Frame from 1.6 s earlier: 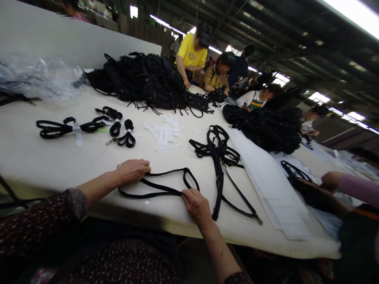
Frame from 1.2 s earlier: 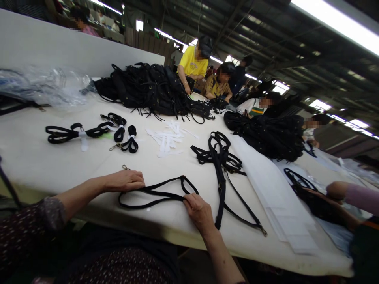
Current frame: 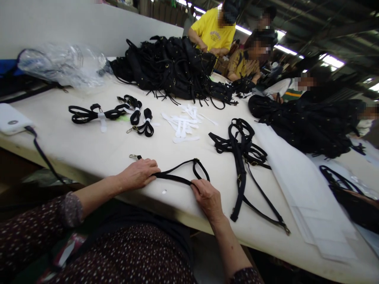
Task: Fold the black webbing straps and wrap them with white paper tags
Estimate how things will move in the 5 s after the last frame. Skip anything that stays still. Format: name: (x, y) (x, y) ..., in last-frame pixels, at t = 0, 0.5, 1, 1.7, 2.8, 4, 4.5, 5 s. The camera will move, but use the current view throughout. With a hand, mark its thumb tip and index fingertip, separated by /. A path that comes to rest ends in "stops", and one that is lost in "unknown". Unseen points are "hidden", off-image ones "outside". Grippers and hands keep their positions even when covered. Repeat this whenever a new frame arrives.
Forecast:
black webbing strap with metal clasps: (169, 175) (171, 179) (176, 179) (172, 177) (172, 171) (172, 172) (174, 173) (171, 171)
left hand: (157, 176)/(161, 173) (155, 177)/(161, 176) (157, 175)/(164, 174) (157, 174)/(164, 172) (148, 171)/(152, 156) (133, 161)/(136, 155) (139, 167)/(144, 153) (146, 154)/(149, 156)
right hand: (194, 185)/(192, 183) (194, 186)/(192, 185) (213, 179)/(213, 182) (182, 180)/(182, 177) (188, 177)/(185, 175) stops

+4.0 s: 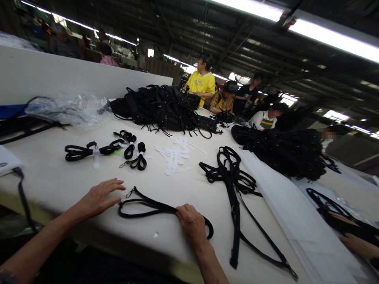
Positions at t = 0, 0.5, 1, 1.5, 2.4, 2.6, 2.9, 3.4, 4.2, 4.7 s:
black webbing strap with metal clasps: (163, 208) (164, 210) (162, 208) (162, 208) (168, 212) (167, 213) (169, 213) (167, 212) (154, 210) (155, 208)
left hand: (122, 199)/(126, 191) (127, 206)/(134, 190) (137, 190)/(139, 192) (135, 191)/(138, 194) (165, 209)/(169, 210) (165, 209)/(168, 209) (165, 208)/(168, 210) (165, 207)/(168, 210) (152, 199)/(154, 204) (144, 212)/(156, 204)
right hand: (180, 211)/(178, 212) (180, 213)/(178, 213) (179, 213)/(178, 213) (179, 214)/(178, 212) (199, 208)/(196, 206) (210, 213)/(205, 209) (200, 223)/(198, 224) (187, 222)/(175, 228) (165, 213)/(168, 213) (166, 213)/(168, 214)

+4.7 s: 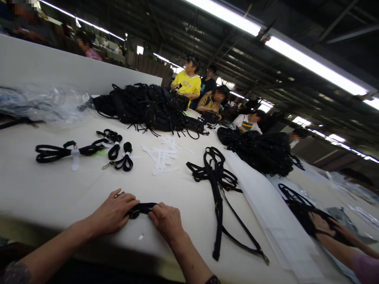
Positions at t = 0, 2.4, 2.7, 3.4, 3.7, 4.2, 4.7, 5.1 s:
black webbing strap with metal clasps: (141, 208) hidden hidden (144, 201) (143, 203) (143, 199) (137, 190) (130, 186)

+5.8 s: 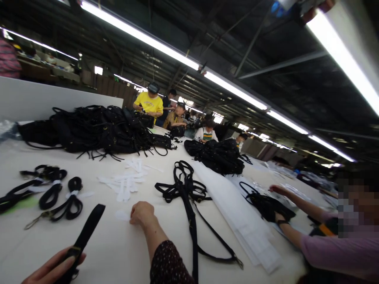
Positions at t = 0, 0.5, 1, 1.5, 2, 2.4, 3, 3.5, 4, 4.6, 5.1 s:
black webbing strap with metal clasps: (80, 245) (93, 258) (96, 253) (99, 264) (100, 263) (100, 261) (102, 257) (100, 259) (98, 263) (97, 264) (96, 266)
white paper tag: (125, 215) (104, 237) (102, 256) (107, 270) (104, 269) (106, 256) (106, 253) (105, 255) (104, 255) (103, 256) (102, 260)
left hand: (78, 251)/(80, 247) (94, 258)/(97, 238) (94, 262)/(101, 245) (92, 268)/(107, 253) (96, 269)/(110, 254) (94, 269)/(106, 252) (96, 265)/(106, 242) (94, 267)/(106, 244) (93, 268)/(105, 244) stops
right hand: (133, 205)/(137, 201) (114, 239)/(114, 240) (110, 262)/(113, 246) (120, 275)/(104, 268) (121, 269)/(103, 267) (114, 257)/(107, 258) (116, 248)/(112, 255) (113, 252)/(111, 253) (114, 253)/(111, 251) (112, 252)/(109, 252) (111, 250)/(108, 252)

